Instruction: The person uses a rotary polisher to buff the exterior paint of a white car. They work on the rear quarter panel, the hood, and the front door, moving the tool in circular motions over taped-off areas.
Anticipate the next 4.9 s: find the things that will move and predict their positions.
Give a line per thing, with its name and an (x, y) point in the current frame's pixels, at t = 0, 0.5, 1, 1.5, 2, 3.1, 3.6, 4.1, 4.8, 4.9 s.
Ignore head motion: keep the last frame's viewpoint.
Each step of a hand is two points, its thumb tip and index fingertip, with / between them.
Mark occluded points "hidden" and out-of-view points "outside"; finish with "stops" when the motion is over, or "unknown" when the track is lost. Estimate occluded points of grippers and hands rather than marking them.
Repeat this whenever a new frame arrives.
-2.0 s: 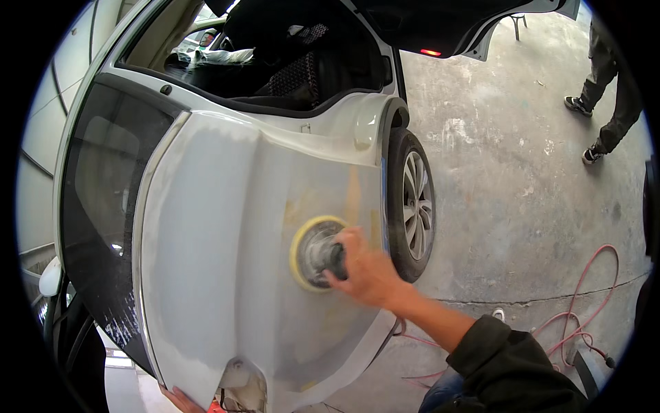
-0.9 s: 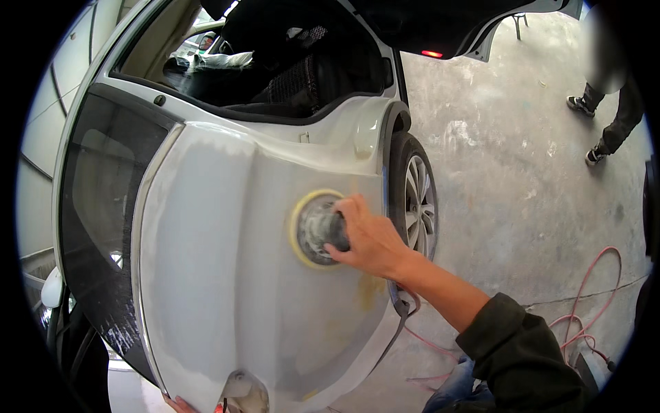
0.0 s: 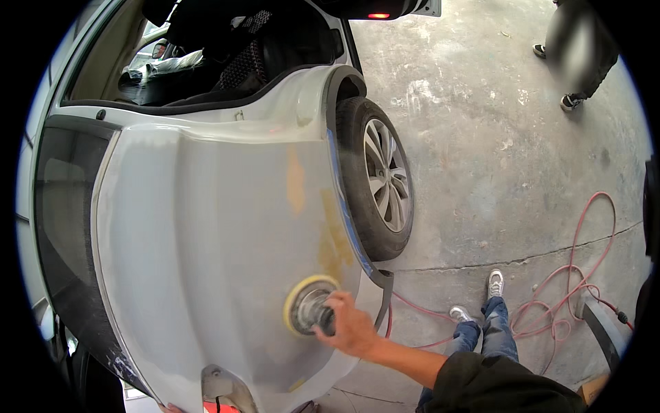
orbital sander with yellow pad: (313, 308) (322, 255) (335, 302) (319, 174) (318, 276) (384, 263) (472, 294) (479, 261) (359, 321) (347, 327)
right hand: (316, 322)/(328, 296) (323, 271)/(340, 243) (335, 312)/(351, 285) (324, 172)/(345, 149) (318, 300)/(335, 274) (383, 273)/(410, 249) (466, 305)/(495, 290) (475, 273)/(502, 252) (363, 332)/(383, 310) (348, 338)/(365, 318)

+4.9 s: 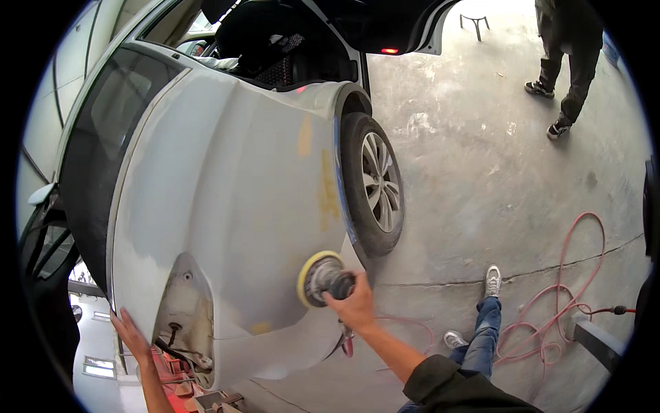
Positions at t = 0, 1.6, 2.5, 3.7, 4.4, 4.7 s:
orbital sander with yellow pad: (326, 280) (325, 235) (261, 272) (332, 249) (328, 235) (328, 187)
right hand: (326, 293)/(345, 274) (317, 249)/(331, 227) (267, 291)/(275, 261) (330, 260)/(349, 242) (327, 248)/(345, 230) (329, 201)/(347, 184)

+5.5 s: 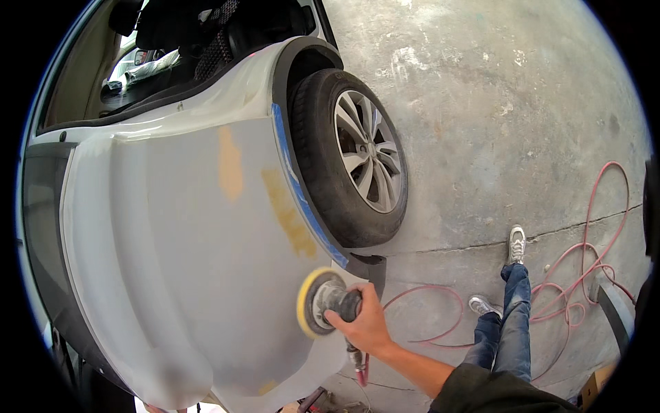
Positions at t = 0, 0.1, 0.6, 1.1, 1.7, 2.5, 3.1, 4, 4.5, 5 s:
orbital sander with yellow pad: (328, 303) (314, 294) (299, 267) (279, 249) (263, 204) (326, 302) (389, 140) (234, 122) (227, 114) (235, 158)
red air hose: (572, 284) (572, 284) (572, 284) (572, 284) (572, 284) (572, 284) (495, 266) (411, 143) (420, 139) (428, 143)
right hand: (326, 313)/(350, 290) (313, 304)/(338, 281) (298, 280)/(324, 256) (279, 262)/(308, 238) (262, 208)/(296, 189) (324, 313)/(353, 281) (386, 143)/(393, 125) (256, 125)/(228, 96) (248, 115)/(221, 86) (259, 151)/(229, 132)

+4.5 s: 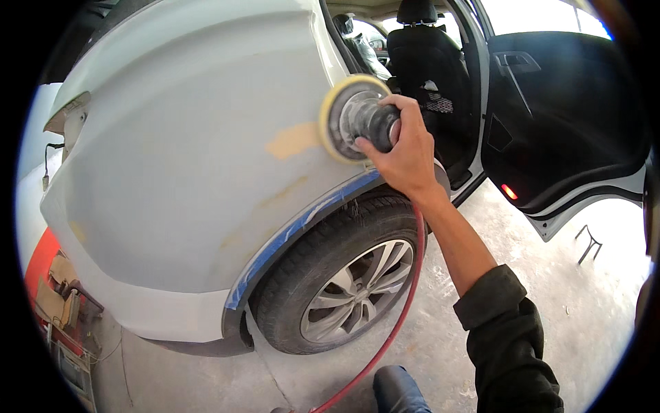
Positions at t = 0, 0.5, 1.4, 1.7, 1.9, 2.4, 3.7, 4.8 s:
orbital sander with yellow pad: (360, 120) (318, 140) (222, 206) (194, 248) (248, 184) (218, 239) (391, 127) (233, 220)
red air hose: (392, 337) (381, 346) (347, 381) (357, 377) (357, 375) (361, 375) (405, 326) (378, 380)
left hand: (315, 412)/outside (319, 412)/outside outside outside outside outside (320, 403)/outside (319, 409)/outside
right hand: (364, 144)/(387, 103) (330, 166)/(345, 123) (251, 226)/(226, 198) (221, 262)/(194, 251) (270, 213)/(256, 174) (243, 257)/(218, 246) (390, 147)/(416, 116) (259, 248)/(238, 210)

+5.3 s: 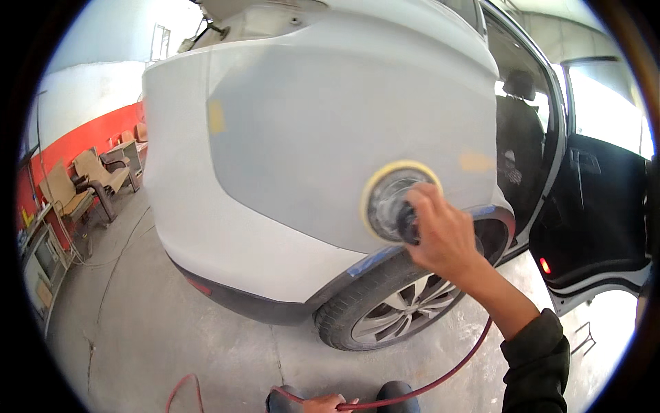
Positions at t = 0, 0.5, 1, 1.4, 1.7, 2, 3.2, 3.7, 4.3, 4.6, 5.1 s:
orbital sander with yellow pad: (399, 204) (372, 189) (342, 195) (313, 196) (311, 219) (295, 205) (328, 186) (454, 155) (489, 211) (481, 179) (300, 118)
red air hose: (449, 374) (457, 372) (458, 370) (455, 370) (443, 375) (430, 374) (431, 374) (466, 356) (492, 394) outside (186, 369)
left hand: (358, 398)/(340, 404) (357, 395)/(340, 402) (358, 394)/(341, 400) (353, 393)/(337, 398) (348, 392)/(332, 397) (344, 390)/(326, 396) (349, 391)/(327, 396) (345, 391)/(324, 395) outside outside (66, 341)/(65, 342)
right hand: (414, 230)/(411, 196) (394, 214)/(376, 181) (367, 212)/(344, 193) (336, 214)/(312, 194) (336, 237)/(310, 221) (322, 225)/(304, 207) (340, 211)/(327, 186) (454, 166)/(479, 142) (491, 227)/(511, 191) (476, 191)/(502, 178) (273, 133)/(334, 122)

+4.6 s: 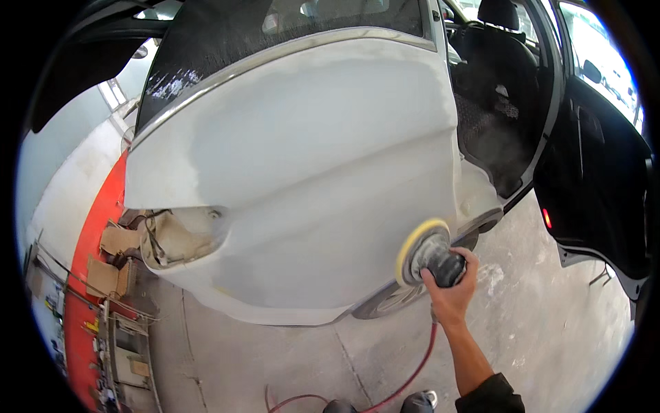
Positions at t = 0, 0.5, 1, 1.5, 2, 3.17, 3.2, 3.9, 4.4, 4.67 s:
orbital sander with yellow pad: (431, 258) (277, 280) (252, 273) (240, 283) (232, 294) (243, 283) (248, 285) (228, 299) (243, 302) (270, 311)
red air hose: (412, 377) (279, 375) (255, 381) (240, 371) (232, 372) (230, 372) (231, 372) (213, 376) (220, 379) (230, 378)
left hand: outside (205, 404)/(203, 405) (195, 395)/(192, 394) (183, 377)/(181, 376) (180, 373)/(180, 369) (183, 381)/(180, 379) stops
right hand: (424, 273)/(455, 250) (267, 293)/(297, 287) (237, 290)/(260, 281) (231, 294)/(255, 296) (221, 301)/(240, 302) (248, 292)/(267, 299) (246, 294)/(266, 300) (217, 308)/(234, 310) (232, 309)/(250, 313) (257, 313)/(277, 318)

